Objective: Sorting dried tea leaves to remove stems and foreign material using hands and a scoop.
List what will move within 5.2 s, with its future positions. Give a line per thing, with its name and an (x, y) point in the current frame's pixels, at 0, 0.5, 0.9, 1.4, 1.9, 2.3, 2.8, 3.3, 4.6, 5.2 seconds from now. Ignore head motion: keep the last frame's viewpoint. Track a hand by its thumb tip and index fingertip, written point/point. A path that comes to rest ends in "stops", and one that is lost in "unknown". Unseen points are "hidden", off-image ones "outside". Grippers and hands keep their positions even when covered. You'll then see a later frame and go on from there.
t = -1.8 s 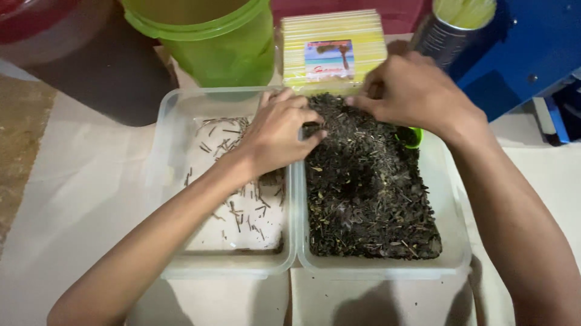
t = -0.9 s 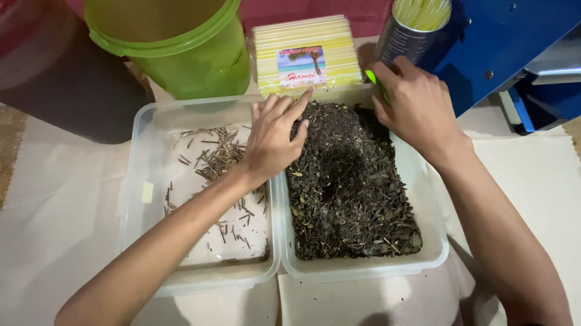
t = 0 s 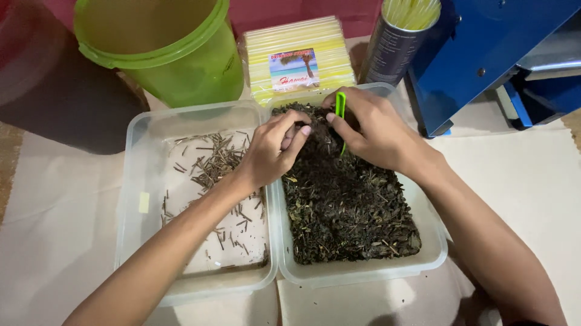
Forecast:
green plastic scoop: (341, 122) (372, 127) (361, 110) stops
left hand: (308, 132)/(313, 127) (305, 130)/(311, 124) (310, 143)/(315, 134) (319, 144)/(322, 137) (315, 148)/(317, 145) (304, 131)/(310, 126) (299, 124)/(302, 130) (306, 136)/(314, 131) (304, 123)/(305, 121) (301, 126)/(302, 126)
right hand: (328, 117)/(324, 104) (366, 112)/(362, 62) (352, 156)/(354, 154) (332, 149)/(329, 145) (331, 144)/(318, 138) (332, 133)/(321, 121) (338, 139)/(338, 132) (340, 142)/(334, 137) (335, 129)/(328, 120) (368, 133)/(355, 109)

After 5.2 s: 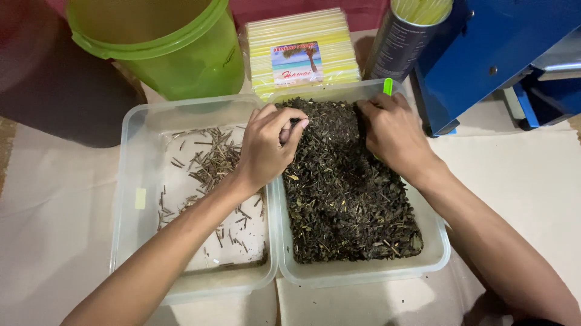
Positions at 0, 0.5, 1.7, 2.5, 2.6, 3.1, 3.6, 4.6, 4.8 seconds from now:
left hand: (304, 123)/(306, 123) (313, 130)/(315, 129) (315, 137)/(315, 134) stops
right hand: (372, 131)/(359, 106) (336, 130)/(329, 112) (336, 135)/(330, 131) (331, 160)/(334, 156) (330, 163)/(331, 158) (336, 155)/(333, 150) (343, 130)/(334, 129) (338, 129)/(337, 128) (335, 136)/(332, 135)

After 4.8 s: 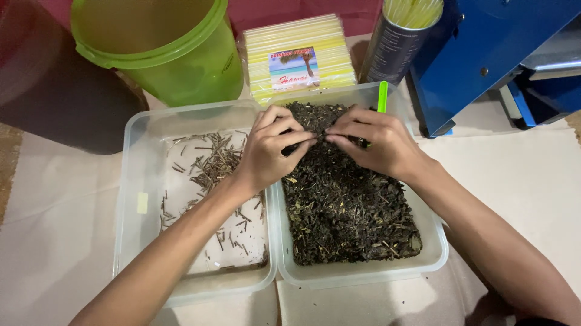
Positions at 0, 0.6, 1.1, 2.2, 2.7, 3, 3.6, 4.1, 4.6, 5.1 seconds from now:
left hand: (311, 140)/(311, 139) (301, 123)/(305, 121) (307, 130)/(308, 131) (316, 145)/(315, 145) (316, 147)/(314, 149) (316, 146)/(313, 148) (304, 130)/(304, 134) (300, 127)/(300, 132) (298, 126)/(299, 132) (294, 126)/(296, 134)
right hand: (330, 137)/(327, 136) (330, 154)/(325, 151) (331, 142)/(330, 145) (331, 145)/(323, 144) (335, 145)/(327, 149) (336, 145)/(324, 138) (344, 159)/(337, 142) (343, 121)/(340, 118) (345, 150)/(343, 148) (337, 166)/(341, 155)

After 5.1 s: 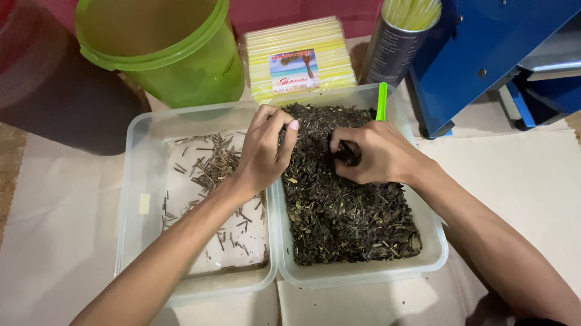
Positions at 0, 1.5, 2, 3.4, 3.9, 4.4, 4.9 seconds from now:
green plastic scoop: (380, 115) (380, 115) (380, 115) (378, 131) (379, 130) (397, 222) (384, 252)
left hand: (294, 127)/(297, 136) (318, 144)/(316, 147) (314, 142)/(315, 141) (299, 131)/(299, 116) (280, 108)/(297, 131) (292, 111)/(300, 143) (297, 117)/(299, 150)
right hand: (337, 167)/(341, 156) (332, 147)/(335, 149) (325, 143)/(326, 142) (367, 120)/(397, 101) (369, 120)/(380, 109) (386, 237)/(374, 219) (388, 270)/(370, 268)

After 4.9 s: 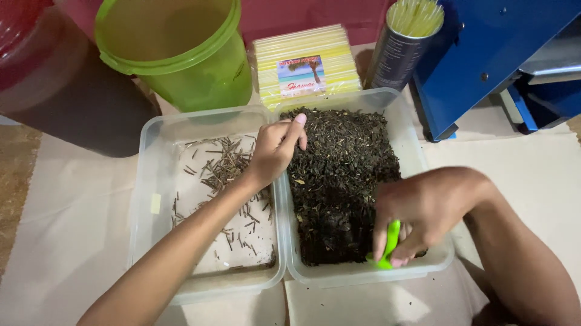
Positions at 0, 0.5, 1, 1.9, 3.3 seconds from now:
green plastic scoop: (389, 246) (359, 210) (382, 177) hidden (366, 121)
left hand: (304, 120)/(305, 151) (308, 123)/(305, 155) (328, 147)/(303, 159) (318, 153)/(328, 139) (306, 132)/(314, 117)
right hand: (393, 265)/(375, 265) (350, 215)/(345, 217) (393, 190)/(408, 175) (371, 173)/(385, 179) (379, 138)/(389, 141)

